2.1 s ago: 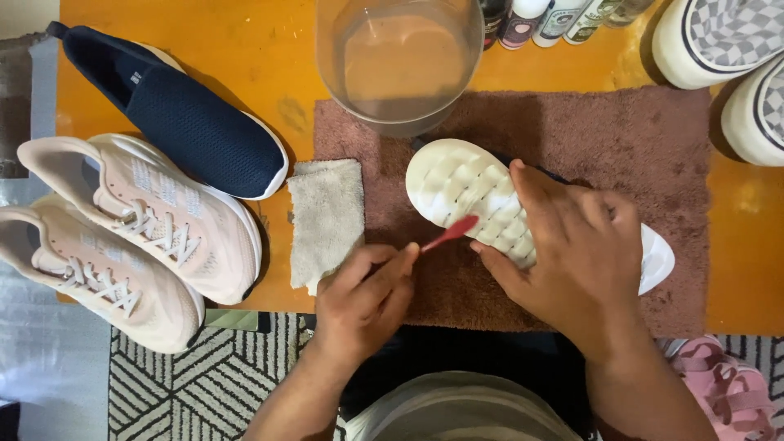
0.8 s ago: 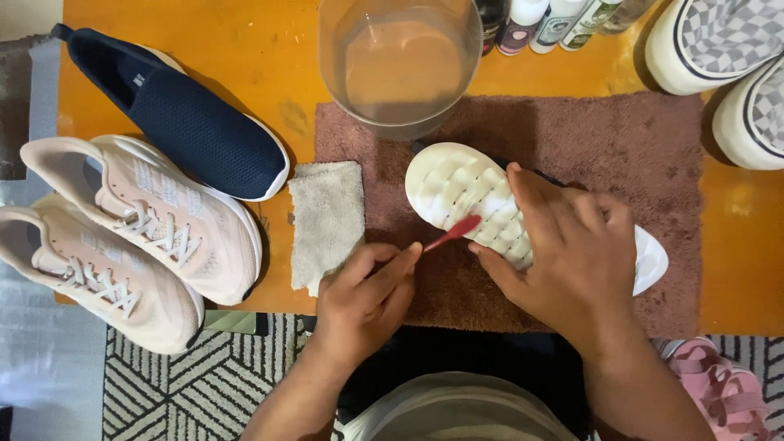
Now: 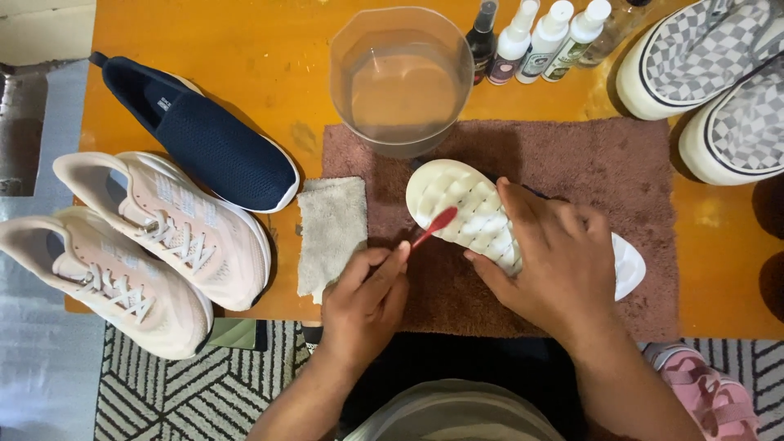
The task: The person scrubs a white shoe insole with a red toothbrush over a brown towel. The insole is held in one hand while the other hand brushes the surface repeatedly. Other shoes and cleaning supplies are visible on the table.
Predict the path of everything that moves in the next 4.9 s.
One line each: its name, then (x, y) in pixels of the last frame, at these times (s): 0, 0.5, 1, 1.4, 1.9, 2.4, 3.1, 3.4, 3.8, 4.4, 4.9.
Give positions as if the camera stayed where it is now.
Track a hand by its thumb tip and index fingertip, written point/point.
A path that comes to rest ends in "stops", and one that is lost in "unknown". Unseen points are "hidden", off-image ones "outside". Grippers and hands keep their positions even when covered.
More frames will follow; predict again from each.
red toothbrush: (415, 243) (426, 250) (416, 241) (423, 244) (443, 244) (428, 227) (433, 224) (441, 232) (438, 227) (447, 232) (447, 229)
left hand: (395, 266)/(404, 245) (403, 270)/(414, 251) (397, 264)/(404, 243) (404, 275)/(411, 244) (420, 268)/(429, 244) (411, 252)/(416, 229) (415, 254)/(419, 226) (417, 255)/(426, 230) (414, 253)/(426, 227) (423, 259)/(433, 231) (426, 256)/(435, 230)

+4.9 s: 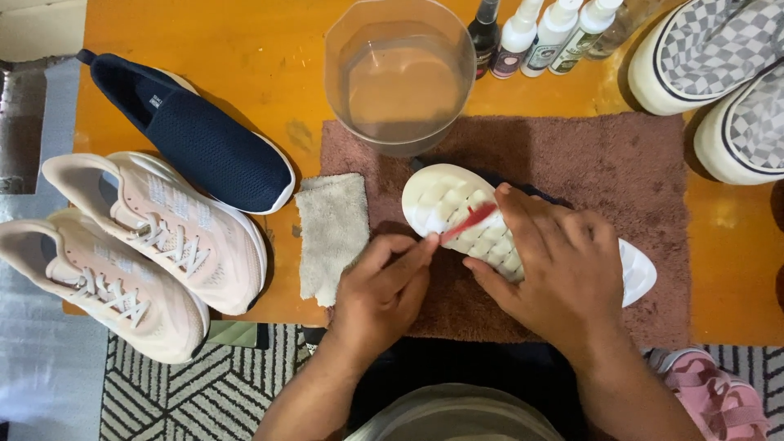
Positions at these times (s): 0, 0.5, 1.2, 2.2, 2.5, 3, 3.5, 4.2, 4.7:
red toothbrush: (447, 234) (427, 222) (412, 215) (420, 220) (422, 223) (401, 213) (419, 226) (419, 228) (406, 217)
left hand: (425, 261)/(434, 235) (413, 253)/(416, 227) (401, 245)/(402, 220) (408, 252)/(405, 226) (406, 251)/(409, 228) (391, 248)/(390, 221) (409, 258)/(411, 237) (405, 254)/(408, 231) (396, 252)/(392, 229)

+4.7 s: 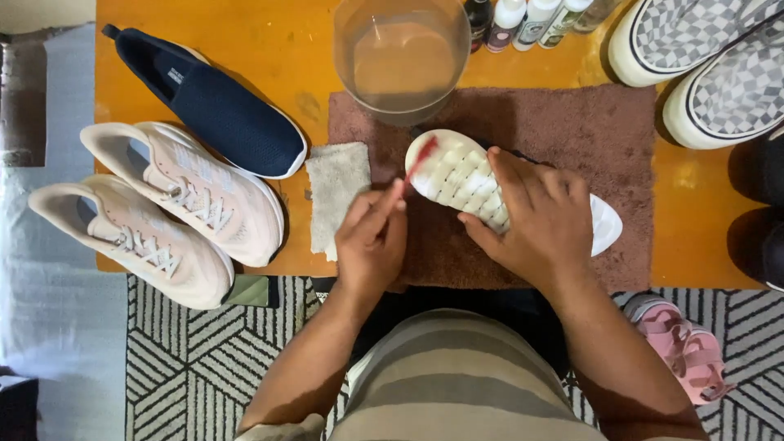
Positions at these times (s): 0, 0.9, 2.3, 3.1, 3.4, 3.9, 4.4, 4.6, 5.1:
red toothbrush: (408, 176) (421, 196) (401, 214) (459, 163) (465, 170) (461, 199) (440, 175) (475, 189) (472, 175)
navy slip-on shoe with white textured sole: (512, 195) (508, 195) (510, 189) (491, 205) stops
left hand: (400, 208)/(397, 185) (408, 222)/(405, 198) (410, 242)/(383, 201) (471, 197)/(479, 183) (457, 198)/(458, 168) (436, 196)/(452, 187) (433, 179)/(437, 165) (464, 190)/(467, 180) (460, 178)/(459, 164)
right hand: (461, 212)/(495, 152) (459, 214)/(495, 150) (477, 208)/(524, 138) (478, 246)/(499, 172) (481, 237)/(508, 162) (488, 220)/(515, 158) (494, 215)/(520, 159) stops

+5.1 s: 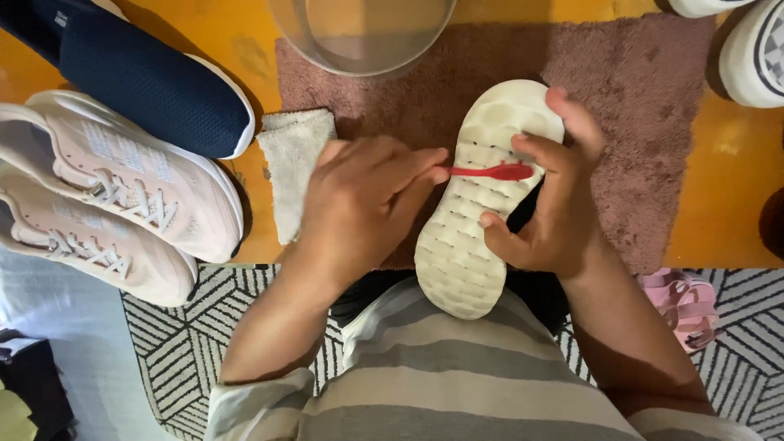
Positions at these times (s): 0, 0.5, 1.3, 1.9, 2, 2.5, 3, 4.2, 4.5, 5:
red toothbrush: (458, 172) (460, 200) (395, 188) (408, 181) (438, 192) (423, 192) (395, 181) (434, 215) (399, 203) (402, 204)
left hand: (443, 176)/(442, 158) (445, 203)/(446, 189) (382, 194)/(386, 180) (393, 185)/(399, 177) (427, 194)/(429, 185) (404, 198)/(413, 189) (382, 188)/(386, 171) (418, 215)/(421, 205) (393, 208)/(394, 191) (390, 208)/(397, 206)
right hand: (487, 213)/(523, 144) (492, 209)/(521, 144) (487, 212)/(515, 142) (487, 209)/(513, 143) (486, 210)/(512, 143) (490, 210)/(515, 149) (484, 218)/(485, 169) (475, 238)/(485, 166) (481, 228)/(485, 169) (508, 230)/(485, 168)

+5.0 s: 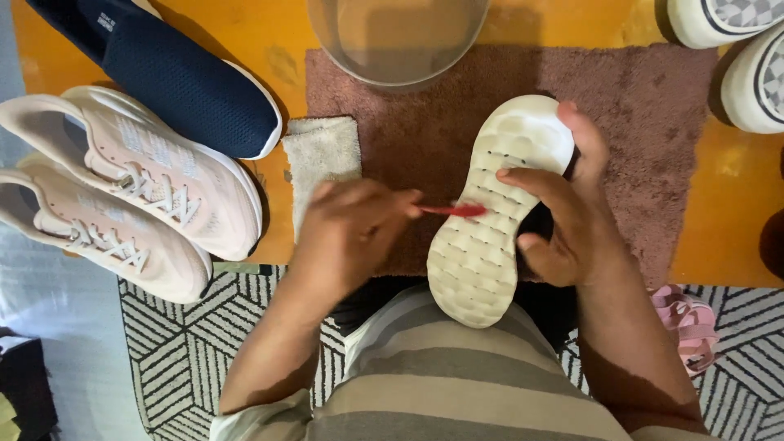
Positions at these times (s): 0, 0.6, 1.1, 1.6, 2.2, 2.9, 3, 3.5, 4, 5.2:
red toothbrush: (424, 208) (411, 219) (408, 219) (411, 221) (425, 229) (416, 216) (400, 214) (422, 220) (446, 222) (435, 216)
left hand: (412, 212)/(419, 210) (404, 223)/(406, 205) (401, 226)/(405, 210) (400, 228)/(408, 213) (412, 233)/(420, 222) (407, 225)/(412, 208) (394, 219)/(397, 198) (415, 224)/(421, 211) (439, 226)/(442, 208) (431, 215)/(439, 203)
right hand: (526, 236)/(504, 178) (529, 198)/(504, 180) stops

